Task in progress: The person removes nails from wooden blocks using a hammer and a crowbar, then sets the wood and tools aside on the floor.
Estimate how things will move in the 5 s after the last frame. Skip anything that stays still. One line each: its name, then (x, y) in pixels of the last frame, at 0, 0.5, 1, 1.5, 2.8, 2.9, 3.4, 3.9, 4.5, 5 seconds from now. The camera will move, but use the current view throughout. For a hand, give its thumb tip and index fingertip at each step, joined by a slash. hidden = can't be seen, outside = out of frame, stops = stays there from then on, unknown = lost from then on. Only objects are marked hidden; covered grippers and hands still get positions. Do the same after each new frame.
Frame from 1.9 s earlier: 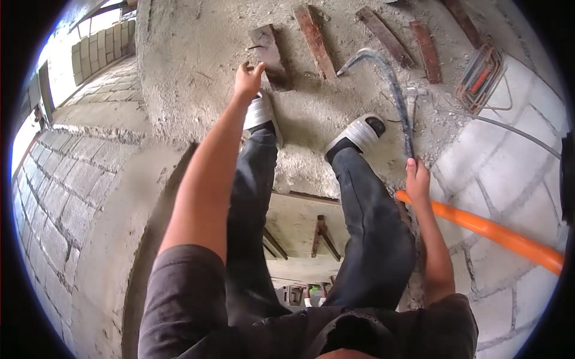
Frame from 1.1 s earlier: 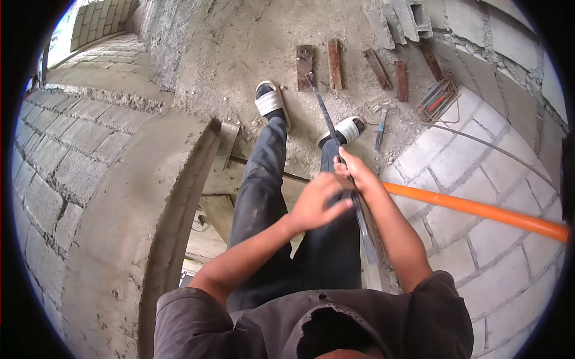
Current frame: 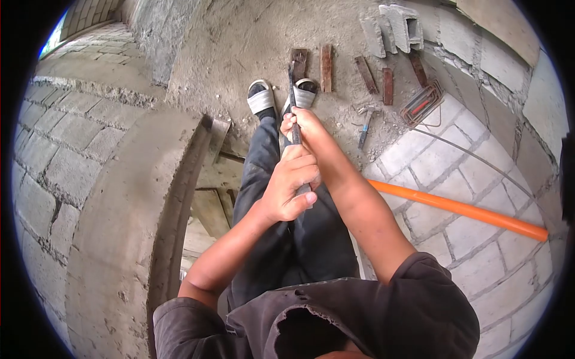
dark steel crowbar: (294, 112) (300, 119) (308, 125) (318, 122) (333, 132) (329, 132) (315, 142) (322, 144) (321, 146) (324, 149)
left hand: (317, 200)/(308, 188) (319, 231)/(314, 213) (331, 243)/(326, 234) (339, 234)/(333, 228) (142, 211)/(143, 209) (143, 215)/(144, 213) (135, 206)/(136, 205) (300, 90)/(296, 84) (316, 135)/(308, 124) (318, 133)/(310, 123)
right hand: (292, 107)/(289, 112) (296, 120)/(293, 126) (305, 133)/(302, 134) (308, 129)/(305, 133) (327, 184)/(319, 187) (323, 185)/(315, 189) (307, 194)/(302, 202) (314, 192)/(305, 205) stops

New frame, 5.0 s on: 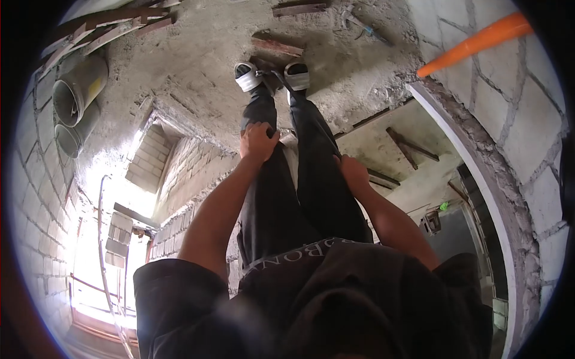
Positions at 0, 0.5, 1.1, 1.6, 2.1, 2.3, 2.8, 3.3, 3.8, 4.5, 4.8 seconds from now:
left hand: (279, 133)/(270, 132) (277, 138)/(269, 136) (276, 141)/(268, 138) (278, 140)/(269, 137) (279, 125)/(268, 121) (278, 122)/(268, 118) (271, 126)/(260, 120) (276, 126)/(266, 119) (275, 137)/(267, 133) (282, 140)/(274, 137) (280, 136)/(272, 133)
right hand: (335, 157)/(344, 165) (346, 154)/(356, 161) (346, 157)/(348, 156) (345, 156)/(346, 155) (342, 155)/(347, 159) (341, 152)/(347, 158) (341, 155)/(348, 161) (347, 154)/(354, 160) (335, 162)/(341, 164) (322, 165)/(326, 171) (336, 165)/(341, 171)

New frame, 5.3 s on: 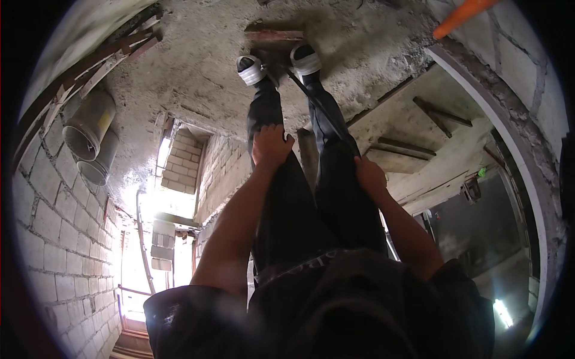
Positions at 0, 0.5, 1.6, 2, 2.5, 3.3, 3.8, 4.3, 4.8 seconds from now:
dark steel crowbar: (322, 109) (332, 109) (340, 101) (339, 94) (336, 83) (361, 95) (399, 55) (350, 81) (314, 98)
left hand: (290, 137)/(280, 133) (290, 127)/(280, 123) (296, 125)/(286, 123) (282, 124)/(273, 119) (276, 125)/(270, 119) (295, 143)/(288, 139) (303, 147)/(296, 144) (313, 157)/(308, 156) (327, 165)/(321, 165)
right hand: (357, 157)/(363, 165) (361, 151)/(372, 158) (379, 145)/(382, 147) (389, 136)/(391, 138) (396, 114)/(399, 117) (411, 151)/(416, 152) (427, 101)/(432, 117) (426, 115)/(439, 121) (402, 98)/(417, 101)

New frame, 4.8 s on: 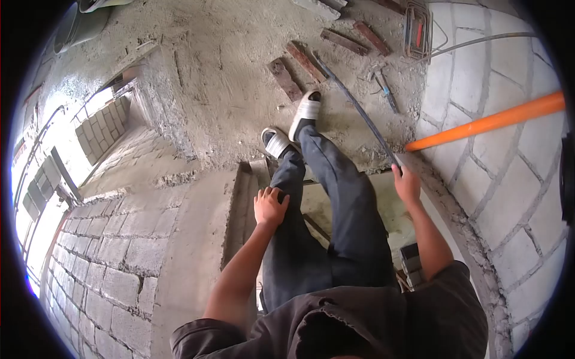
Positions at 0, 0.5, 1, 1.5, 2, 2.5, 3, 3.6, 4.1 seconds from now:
dark steel crowbar: (359, 109) (340, 69) (321, 65) (329, 72) stops
claw hammer with blue band: (385, 90) (385, 90) (385, 90) (384, 85) (370, 101) (354, 94) (363, 74) (355, 78) (353, 79)
wide brown wooden block: (286, 79) (286, 79) (286, 75) (328, 61) (349, 57) (346, 58) (357, 57) (354, 59) (352, 60)
left hand: (287, 196)/(279, 193) (286, 115)/(275, 116) (293, 87)/(274, 83) (314, 70)/(313, 53) (338, 58)/(338, 51) (349, 46)/(349, 43) (360, 47)/(355, 41) (365, 46)/(357, 44) (358, 43)/(352, 42)
right hand: (393, 164)/(401, 173) (372, 106)/(379, 108) (359, 106)/(364, 106) (381, 83)/(387, 81) (369, 94)/(369, 97) (355, 94)/(355, 100) (365, 78)/(359, 86) (358, 79)/(355, 86) (357, 79)/(354, 85)

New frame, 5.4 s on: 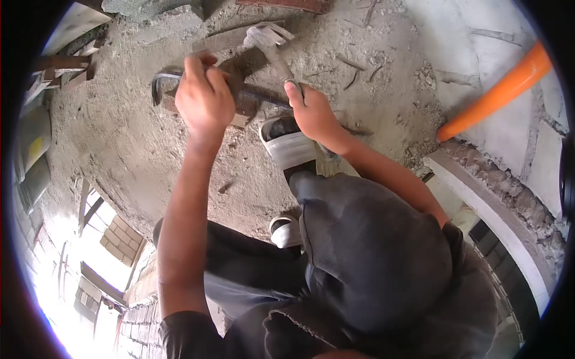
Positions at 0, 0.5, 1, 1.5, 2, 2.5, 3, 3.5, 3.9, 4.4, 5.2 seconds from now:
claw hammer with blue band: (291, 83) (287, 85) (286, 81) (296, 84) (332, 97) (326, 91) (327, 99) (327, 99) (335, 95) (329, 62) outside
wide brown wooden block: (234, 76) (230, 80) (232, 79) (228, 81) (203, 102) (207, 92) (192, 95) (215, 66) (225, 53) (226, 47) (228, 49)
narrow dark brown wooden block: (235, 39) (235, 39) (235, 39) (235, 39) (235, 39) (235, 39) (224, 43) (244, 49) stops
left hand: (211, 66)/(214, 61) (204, 74)/(210, 69) (207, 74)/(213, 69) (210, 84)/(215, 79) (177, 116)/(180, 113) (209, 122)/(178, 107) (202, 124)/(169, 117) (220, 92)/(188, 83) (228, 79)/(196, 62) (233, 69)/(199, 60) (230, 74)/(201, 62)
right hand: (286, 86)/(293, 105) (283, 90)/(293, 107) (280, 82)/(290, 99) (294, 88)/(304, 104) (328, 104)/(343, 100) (314, 85)/(322, 76) (249, 41)/(246, 32) (320, 80)/(334, 66) (334, 102)/(346, 97) (336, 73)/(342, 91) (295, 5)/(299, 47)

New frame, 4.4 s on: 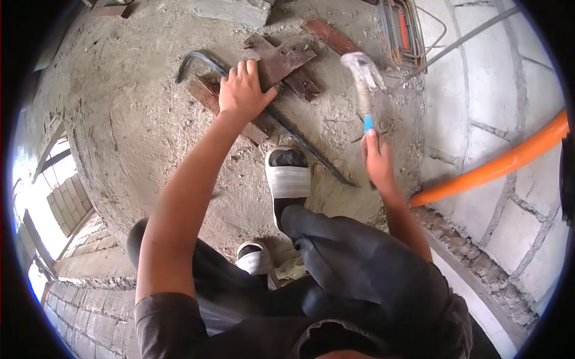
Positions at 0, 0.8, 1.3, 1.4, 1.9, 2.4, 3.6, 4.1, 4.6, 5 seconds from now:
dark steel crowbar: (275, 117) (275, 117) (275, 117) (275, 117) (275, 117) (275, 117) (270, 100) (261, 89) (303, 32) outside
claw hammer with blue band: (367, 119) (396, 62) (405, 47) (400, 67) (376, 73) (374, 79) (356, 143) stops
wide brown wooden block: (280, 63) (279, 65) (281, 63) (281, 61) (282, 61) (281, 62) (165, 136) (176, 137) (169, 138) (169, 138)
left hand: (278, 87)/(250, 61) (271, 90)/(250, 64) (272, 88)/(251, 60) (274, 87)/(252, 60) (275, 86)/(253, 61) (272, 88)/(252, 60) (160, 143)/(167, 132) (178, 151)/(163, 150) (212, 176)/(209, 182) (120, 271)/(141, 263)
right hand: (368, 130)/(363, 146) (396, 76)/(374, 104) (404, 60)/(377, 88) (395, 76)/(370, 100) (370, 86)/(353, 109) (376, 89)/(357, 111) (327, 162)/(334, 156) (334, 157)/(323, 150) (410, 33)/(340, 10) unknown

